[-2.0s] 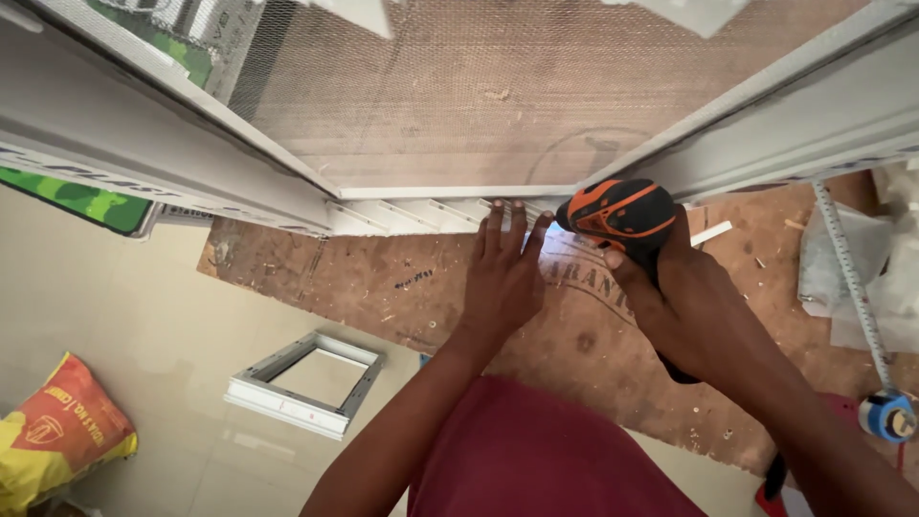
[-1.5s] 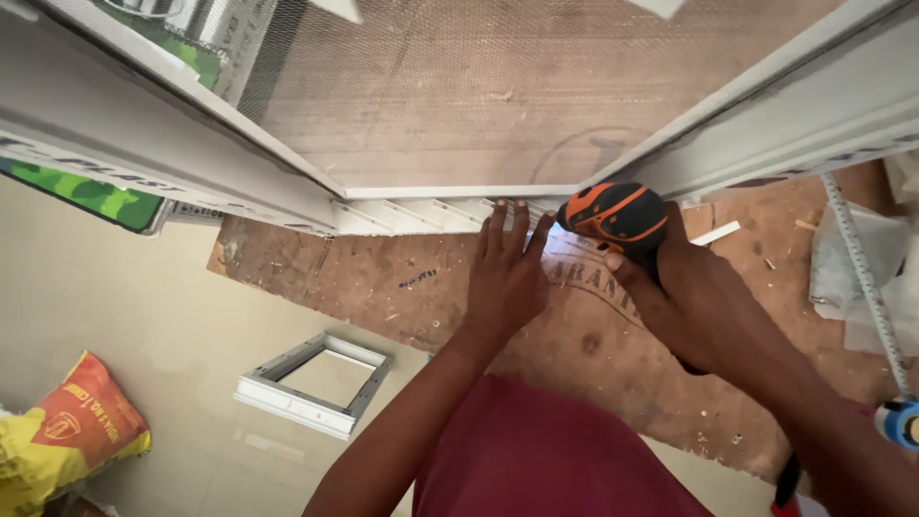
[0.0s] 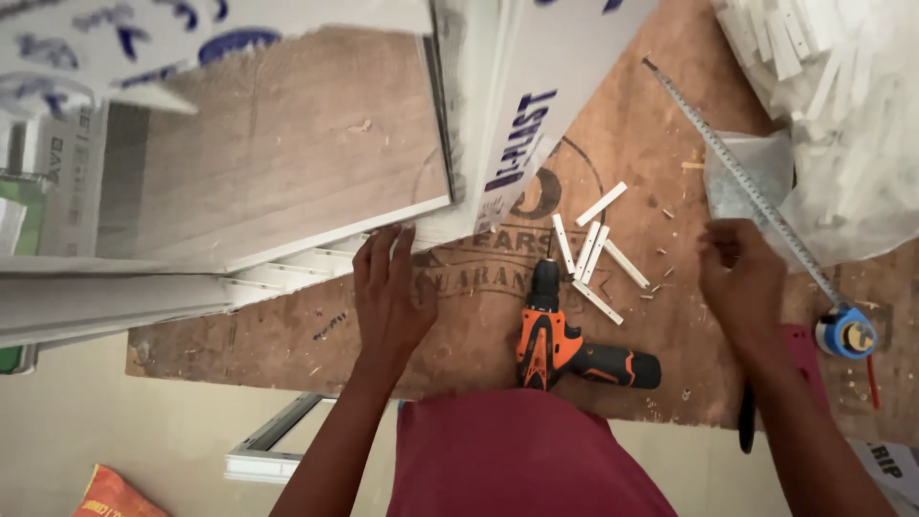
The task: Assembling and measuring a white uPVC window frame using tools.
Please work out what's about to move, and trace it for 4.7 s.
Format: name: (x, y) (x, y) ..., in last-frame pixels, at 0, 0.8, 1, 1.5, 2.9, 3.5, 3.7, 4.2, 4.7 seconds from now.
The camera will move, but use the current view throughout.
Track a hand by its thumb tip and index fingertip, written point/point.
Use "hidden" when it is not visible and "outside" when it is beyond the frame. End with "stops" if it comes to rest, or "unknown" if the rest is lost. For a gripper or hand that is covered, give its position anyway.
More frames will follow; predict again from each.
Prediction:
orange and black cordless drill: (557, 349) (557, 349) (557, 349) (557, 349) (561, 364) (487, 251) (474, 251) (457, 234) (444, 222)
left hand: (418, 275)/(407, 228) (406, 262)/(393, 227) (403, 262)/(393, 226) (403, 265)/(393, 226) (403, 277)/(396, 230) stops
right hand: (707, 247)/(709, 233) (658, 240)/(661, 231) (619, 238)/(610, 227) (565, 221)/(557, 219) (559, 403)/(572, 333) (475, 298)/(497, 252) (459, 292)/(484, 246) (437, 274)/(473, 231) (419, 260)/(463, 211)

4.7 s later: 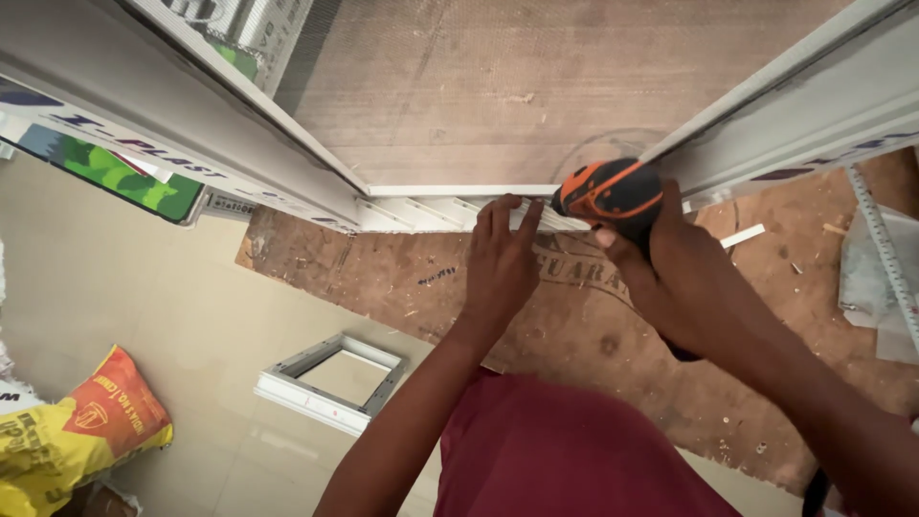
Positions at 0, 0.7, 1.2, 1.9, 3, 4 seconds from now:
orange and black cordless drill: (620, 203) (617, 190) (616, 189) (614, 193) (610, 203) (746, 197)
short white plastic strip: (517, 214) (524, 213) (524, 214) (524, 215) (528, 218) (575, 208)
left hand: (520, 251)/(535, 201) (520, 250)/(536, 200) (519, 249)/(535, 200) (519, 251)/(534, 199) (519, 250)/(534, 199) (556, 234)/(558, 201)
right hand: (599, 230)/(647, 197) (598, 222)/(646, 176) (598, 222)/(647, 175) (595, 225)/(647, 174) (594, 236)/(635, 189) (739, 233)/(768, 180)

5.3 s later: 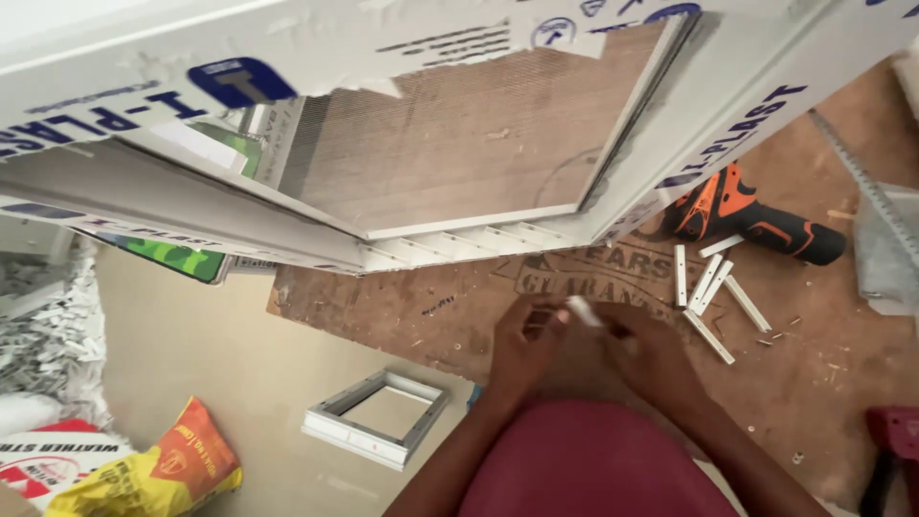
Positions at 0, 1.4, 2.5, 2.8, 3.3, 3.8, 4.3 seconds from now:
white uPVC window frame with mesh screen: (452, 151) (452, 151) (452, 151) (453, 153) (447, 120) (432, 174) (443, 199)
short white plastic strip: (583, 310) (820, 312) stops
left hand: (561, 313)/(560, 301) (505, 330)/(504, 315) (325, 353)/(307, 355) unknown
right hand: (602, 337)/(602, 306) (580, 291)/(586, 230) (587, 292)/(610, 251) (615, 254)/(664, 240) (716, 199)/(775, 178) (795, 67)/outside (827, 26)/outside

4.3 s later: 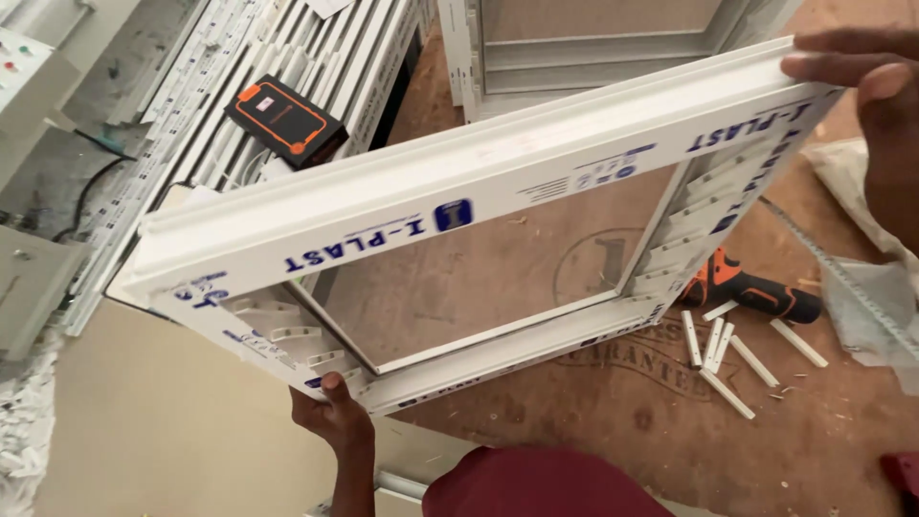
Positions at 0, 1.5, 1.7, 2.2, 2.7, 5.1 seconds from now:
left hand: (326, 372)/(326, 373) (295, 332)/(266, 309) (273, 343)/(257, 301) (256, 345)/(257, 301) (256, 339)/(258, 296) (260, 344)/(260, 310)
right hand: (774, 126)/(766, 78) (678, 219)/(711, 169) (604, 244)/(638, 196) (458, 394)/(449, 345) (445, 335)/(446, 286) outside/(642, 516)

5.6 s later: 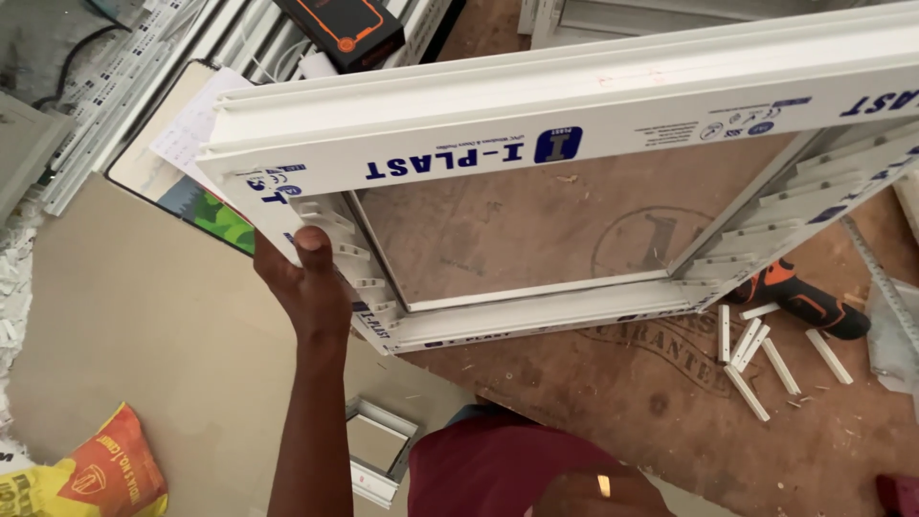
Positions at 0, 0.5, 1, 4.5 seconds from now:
white uPVC window frame with mesh screen: (553, 215) (557, 216) (560, 219) (727, 70)
left hand: (310, 234)/(301, 205) (311, 236)/(299, 202) (316, 243)/(303, 204) (506, 102)/(466, 38)

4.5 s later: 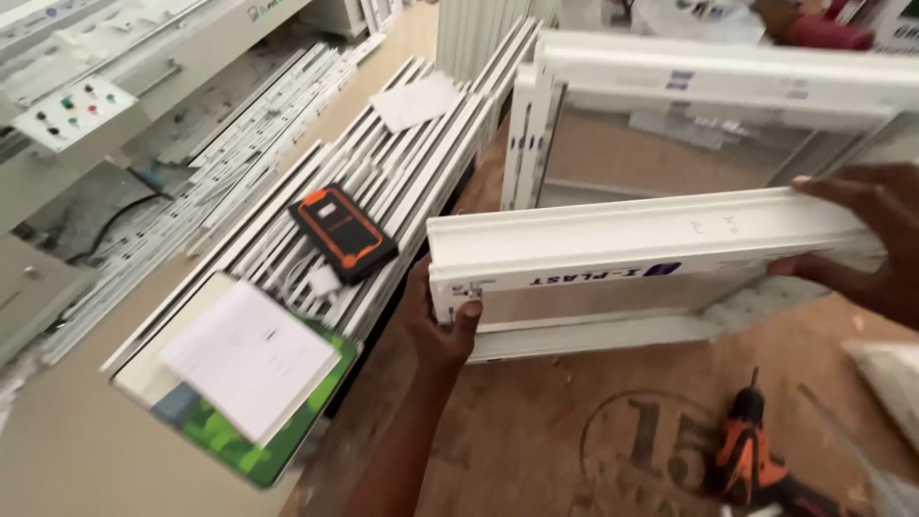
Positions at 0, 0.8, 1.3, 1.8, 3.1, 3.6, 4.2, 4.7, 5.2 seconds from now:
white uPVC window frame with mesh screen: (653, 280) (668, 189) (669, 188) (669, 197) (690, 229) stops
left hand: (474, 305)/(443, 253) (546, 170)/(511, 137) (537, 169)/(499, 127) (546, 170)/(513, 132) (559, 257)/(510, 189) (538, 487)/(518, 433) outside outside outside
right hand: (813, 271)/(841, 174) (793, 175)/(817, 108) (781, 170)/(822, 101) (805, 180)/(825, 127) (819, 349)/(838, 300) unknown

